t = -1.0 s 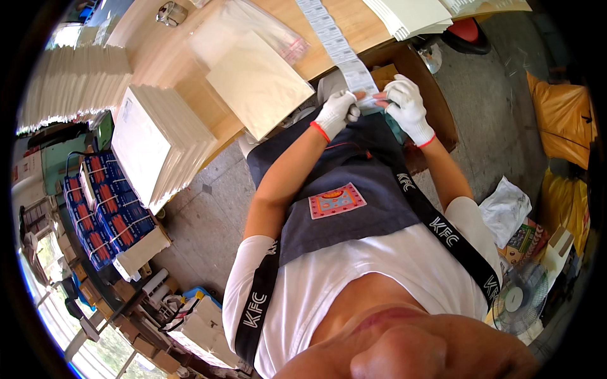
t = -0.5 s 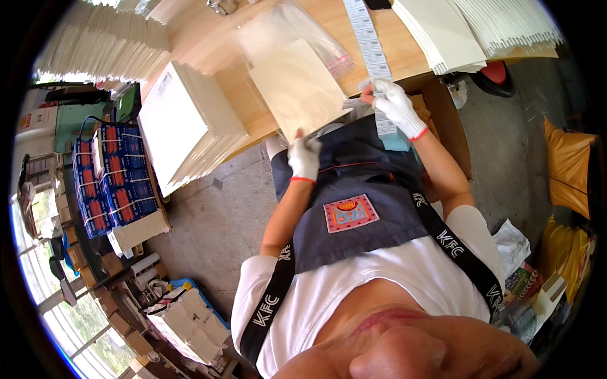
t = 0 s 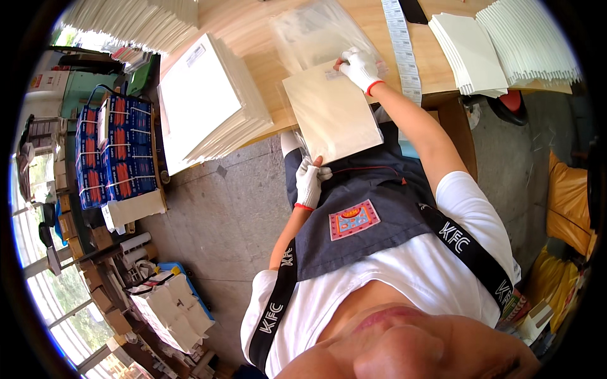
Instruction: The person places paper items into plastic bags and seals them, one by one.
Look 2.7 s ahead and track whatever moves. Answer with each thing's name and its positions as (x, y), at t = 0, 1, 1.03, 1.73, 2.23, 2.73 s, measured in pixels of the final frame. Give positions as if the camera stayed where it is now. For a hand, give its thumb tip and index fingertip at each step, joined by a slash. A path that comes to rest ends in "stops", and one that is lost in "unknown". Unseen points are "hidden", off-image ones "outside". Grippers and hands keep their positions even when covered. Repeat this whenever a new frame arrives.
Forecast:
cream paper item in clear plastic bag: (332, 112) (194, 95) stops
small barcode sticker: (332, 73) (195, 50) stops
left hand: (319, 158)/(318, 161) (175, 157)/(155, 155) (179, 157)/(158, 155) (267, 4)/(261, 3) outside/(256, 1) (290, 15)/(293, 25)
right hand: (339, 66)/(340, 60) (237, 92)/(243, 94) (241, 98)/(244, 98) outside/(391, 25) outside/(372, 4) (383, 15)/(380, 8)

